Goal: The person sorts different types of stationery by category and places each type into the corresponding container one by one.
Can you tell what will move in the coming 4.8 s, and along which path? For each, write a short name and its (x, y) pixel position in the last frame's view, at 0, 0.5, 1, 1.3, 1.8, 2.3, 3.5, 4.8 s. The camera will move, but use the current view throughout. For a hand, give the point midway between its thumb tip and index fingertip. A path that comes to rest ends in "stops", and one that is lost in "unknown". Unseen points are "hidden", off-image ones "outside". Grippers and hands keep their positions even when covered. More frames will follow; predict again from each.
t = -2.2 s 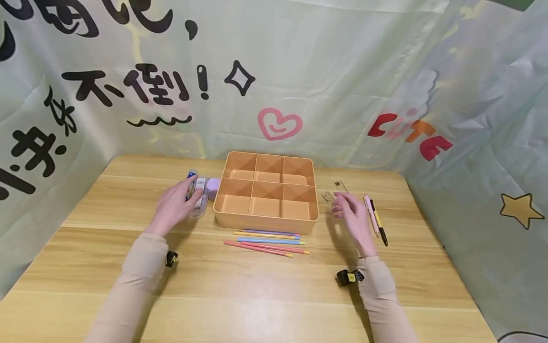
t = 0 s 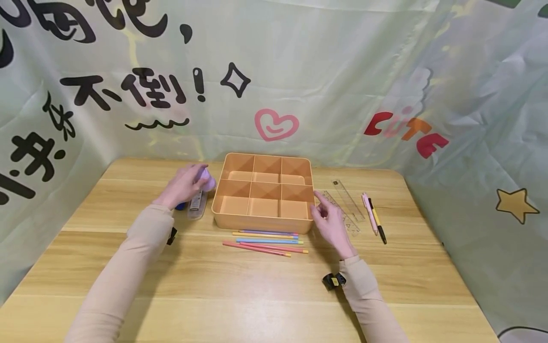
small purple pencil sharpener: (207, 180) (211, 167) (227, 161) (234, 162) (238, 167) (239, 171) hidden (233, 174)
left hand: (210, 171) (215, 159) (233, 154) (239, 157) (246, 166) (245, 174) (248, 168) (212, 172)

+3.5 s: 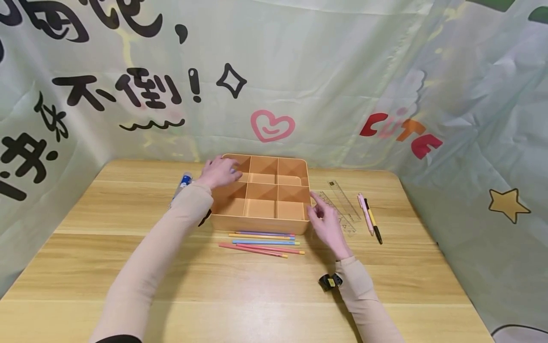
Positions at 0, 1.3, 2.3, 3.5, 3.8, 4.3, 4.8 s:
clear plastic stationery case with white label: (194, 203) (194, 203) (194, 203) (198, 195) (199, 193) (198, 186) (198, 174)
left hand: (244, 169) (208, 173) (205, 199) (201, 201) (202, 199) (198, 191) (198, 180)

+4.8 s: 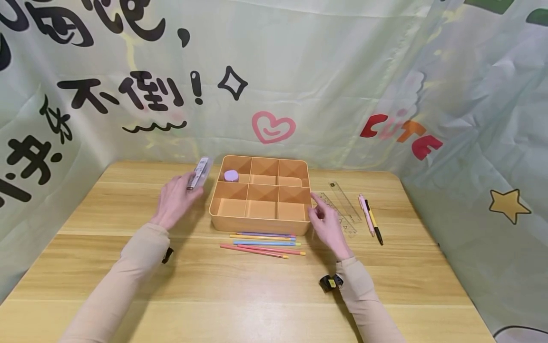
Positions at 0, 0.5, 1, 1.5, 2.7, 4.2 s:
clear plastic stationery case with white label: (200, 173) (213, 168) (231, 169) (243, 171) (257, 175) (261, 179)
left hand: (200, 181) (212, 176) (228, 175) (242, 174) (257, 177) (267, 182)

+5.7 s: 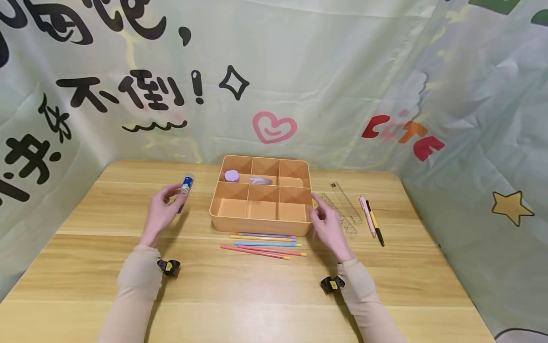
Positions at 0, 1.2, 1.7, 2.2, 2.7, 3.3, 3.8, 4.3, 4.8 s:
glue bottle with blue cap: (184, 191) (182, 193) (182, 192) (181, 192) (178, 191) (174, 192) (172, 188) (171, 183) (177, 176)
left hand: (187, 190) (183, 200) (183, 199) (183, 199) (179, 197) (171, 194) (167, 189) (166, 183) (173, 177)

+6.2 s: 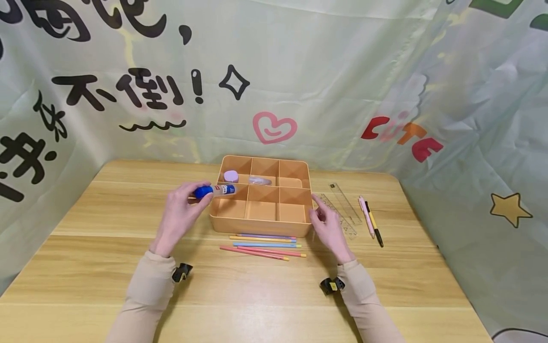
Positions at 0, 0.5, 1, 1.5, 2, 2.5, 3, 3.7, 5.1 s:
glue bottle with blue cap: (215, 191) (220, 196) (225, 200) (226, 204) stops
left hand: (214, 190) (221, 195) (227, 200) (229, 204) (230, 208) (226, 198) stops
right hand: (316, 203) (316, 203) (316, 203) (316, 203) (316, 203) (316, 203) (315, 202) (342, 203) (375, 220)

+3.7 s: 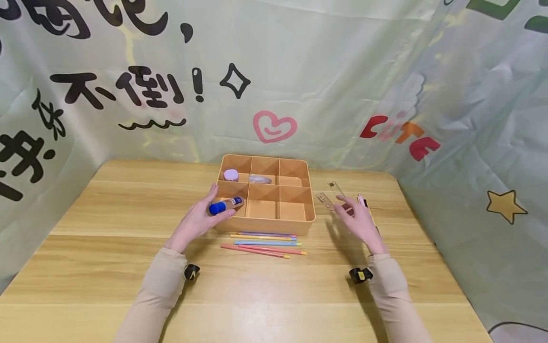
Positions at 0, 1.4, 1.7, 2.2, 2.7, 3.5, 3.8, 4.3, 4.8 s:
pink pen: (361, 202) (366, 213) (365, 212) (368, 199) (368, 189) (360, 176) (353, 173) (338, 170) (324, 171)
right hand: (342, 201) (374, 218) (373, 217) (370, 204) (373, 192) (368, 173) (358, 170) (349, 168) (334, 171)

